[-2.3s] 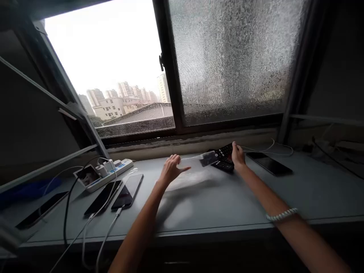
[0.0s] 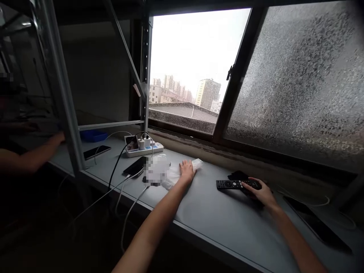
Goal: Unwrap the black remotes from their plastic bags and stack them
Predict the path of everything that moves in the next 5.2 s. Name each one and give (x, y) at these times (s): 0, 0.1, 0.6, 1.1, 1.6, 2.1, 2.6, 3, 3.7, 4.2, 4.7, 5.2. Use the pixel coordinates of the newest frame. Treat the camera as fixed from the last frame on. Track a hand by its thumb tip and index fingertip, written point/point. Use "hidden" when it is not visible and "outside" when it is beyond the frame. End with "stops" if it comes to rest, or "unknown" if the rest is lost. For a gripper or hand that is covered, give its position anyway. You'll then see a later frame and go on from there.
black remote control: (236, 184) (236, 186) (233, 186) (229, 188) (228, 185) (226, 185) (226, 188) (224, 188) (224, 183) (234, 172) (238, 176) (238, 173)
clear plastic bag: (188, 167) (187, 166) (189, 168) (201, 163) (209, 173) (202, 167) (198, 168) (201, 169) (201, 165) (202, 163) (207, 169) (207, 174)
left hand: (196, 169)/(191, 162) (194, 168)/(189, 160) (196, 170)/(192, 164) (209, 166)/(203, 154) (214, 174)/(214, 177) (206, 166)/(207, 170) (206, 170)/(203, 171) (202, 167)/(205, 170) (206, 165)/(206, 164) (205, 164)/(206, 166) (215, 176)/(212, 173) (218, 183)/(211, 179)
right hand: (242, 184)/(248, 179) (241, 186)/(245, 183) (239, 186)/(244, 184) (234, 192)/(237, 189) (231, 190)/(231, 188) (233, 194)/(232, 187) (231, 198)/(232, 190) (230, 197)/(231, 189) (236, 191)/(229, 180) (244, 184)/(239, 173) (246, 185)/(245, 176) (248, 185)/(246, 174)

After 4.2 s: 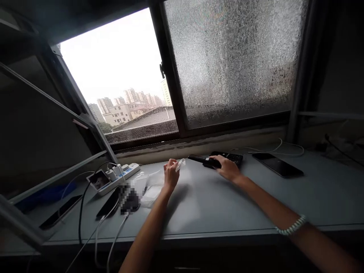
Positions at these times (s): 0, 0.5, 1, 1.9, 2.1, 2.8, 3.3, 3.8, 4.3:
black remote control: (205, 161) (210, 161) (209, 160) (206, 151) (204, 153) (201, 159) (208, 162) (200, 169) (205, 159)
clear plastic bag: (176, 166) (182, 170) (184, 174) (184, 169) (183, 168) (189, 172) (189, 173) (177, 173) (179, 167)
left hand: (178, 166)/(181, 167) (191, 172)/(188, 171) (196, 177)/(190, 176) (191, 168)/(189, 168) (189, 168)/(188, 169) (188, 174)/(194, 170) (190, 174)/(194, 173) (187, 173)/(187, 171) (181, 168)/(186, 167)
right hand: (216, 167)/(209, 159) (219, 167)/(216, 159) (220, 166)/(215, 157) (208, 159)/(208, 151) (207, 161)/(207, 151) (211, 162)/(210, 154) (214, 163)/(216, 157) (206, 172)/(206, 165) (210, 164)/(208, 159)

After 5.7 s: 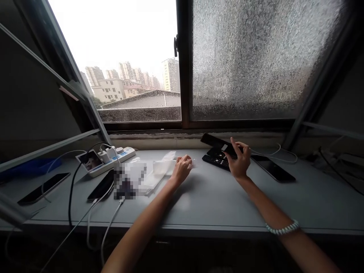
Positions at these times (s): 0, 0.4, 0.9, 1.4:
black remote control: (220, 145) (228, 144) (219, 147) (221, 156)
clear plastic bag: (183, 163) (185, 160) (184, 167) (190, 169)
left hand: (190, 164)/(192, 167) (188, 162)/(191, 161) (191, 169)/(192, 165) (198, 170)/(195, 171)
right hand: (225, 150)/(231, 140) (227, 146)/(226, 146) (220, 153)/(222, 145) (232, 152)/(232, 151)

